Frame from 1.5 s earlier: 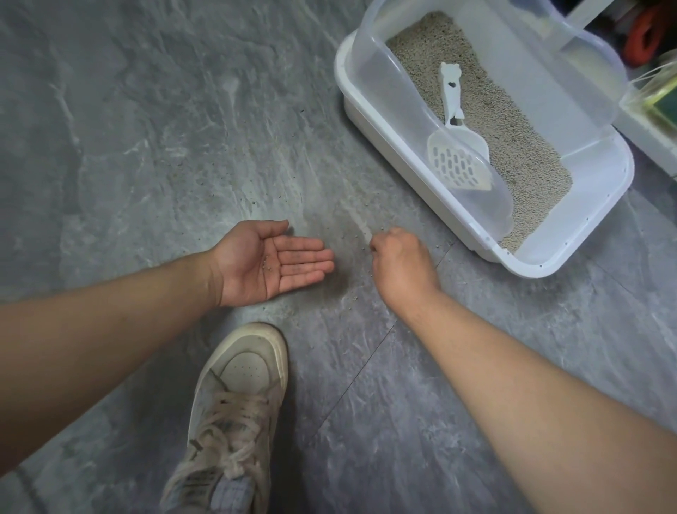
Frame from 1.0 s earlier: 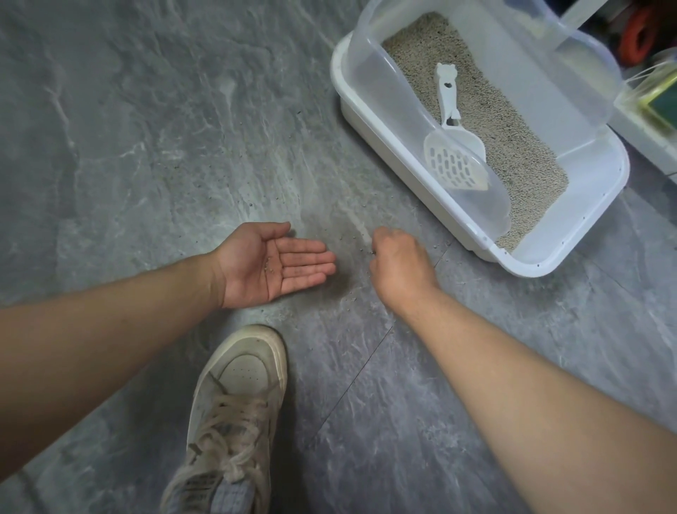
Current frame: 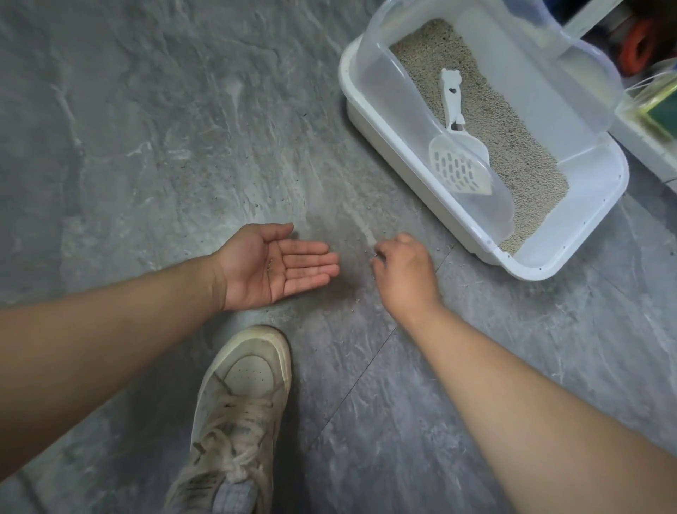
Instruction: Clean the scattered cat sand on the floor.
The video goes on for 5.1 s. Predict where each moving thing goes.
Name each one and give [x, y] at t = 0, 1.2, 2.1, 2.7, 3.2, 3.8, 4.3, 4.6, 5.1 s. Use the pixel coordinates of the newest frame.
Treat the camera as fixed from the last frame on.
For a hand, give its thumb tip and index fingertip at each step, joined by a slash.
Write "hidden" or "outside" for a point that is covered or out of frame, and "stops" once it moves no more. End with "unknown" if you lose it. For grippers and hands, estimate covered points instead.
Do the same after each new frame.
small handful of cat litter granules: [270, 264] [255, 271] [256, 269] [257, 271] [258, 271] [257, 270] [259, 272] stops
left hand: [293, 232]/[322, 258] [280, 236]/[310, 260] [285, 234]/[318, 259] stops
right hand: [380, 257]/[381, 264] [372, 261]/[356, 235] [376, 273]/[363, 264] [372, 265]/[365, 260] [371, 256]/[368, 260] [373, 270]/[374, 262] [362, 264]/[364, 266] [382, 260]/[368, 263] [308, 261]/[312, 266]

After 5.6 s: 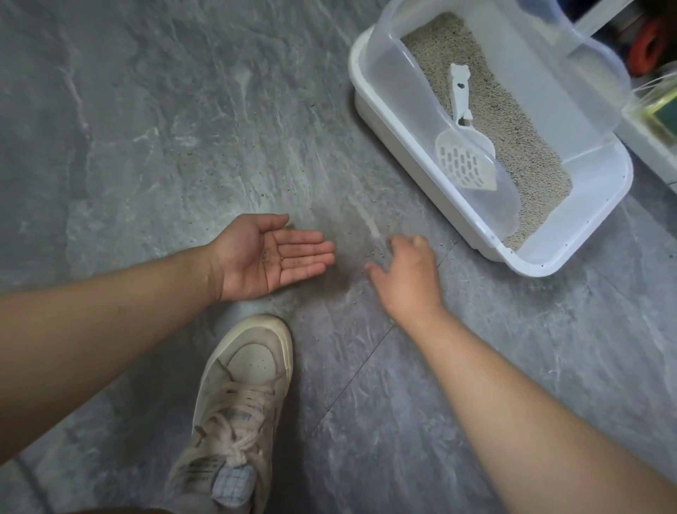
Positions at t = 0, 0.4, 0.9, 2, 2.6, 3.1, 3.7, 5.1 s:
small handful of cat litter granules: [266, 256] [264, 257] [263, 259] [271, 259] [269, 258] [272, 220] hidden hidden
left hand: [288, 225]/[320, 250] [289, 225]/[320, 248] [288, 224]/[319, 246] [293, 223]/[323, 245] [294, 221]/[323, 243] [298, 150]/[358, 169] unknown
right hand: [371, 264]/[388, 247] [374, 259]/[374, 266] [383, 273]/[376, 264] [361, 250]/[367, 239] [370, 254]/[374, 252] [279, 206]/[295, 208] unknown

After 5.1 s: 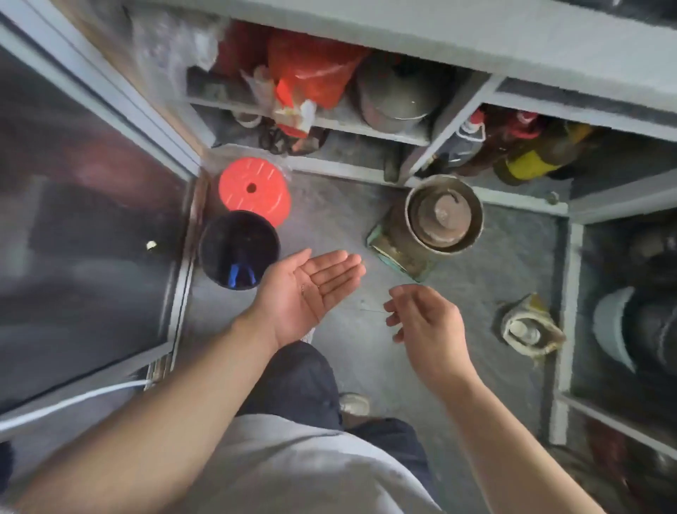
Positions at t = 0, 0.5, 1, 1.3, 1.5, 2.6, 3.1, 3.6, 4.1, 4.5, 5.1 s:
small handful of cat litter granules: [304, 296] [199, 276] [217, 289] [222, 290] [221, 292] hidden hidden hidden hidden hidden hidden
left hand: [317, 252]/[352, 262] [183, 235]/[219, 222] [193, 272]/[212, 252] [198, 275]/[218, 258] [192, 274]/[214, 258] [182, 264]/[198, 256] [169, 256]/[208, 242] [176, 256]/[204, 245] [208, 238]/[207, 227] [152, 262]/[207, 246] [180, 244]/[216, 238]
right hand: [402, 298]/[390, 301] [281, 231]/[273, 240] [269, 239]/[264, 247] [271, 244]/[266, 251] [272, 252]/[267, 258] [176, 279]/[179, 268] [207, 249]/[203, 251] [182, 275]/[181, 261] [190, 214]/[192, 244] [205, 265]/[210, 260] [189, 257]/[186, 251]

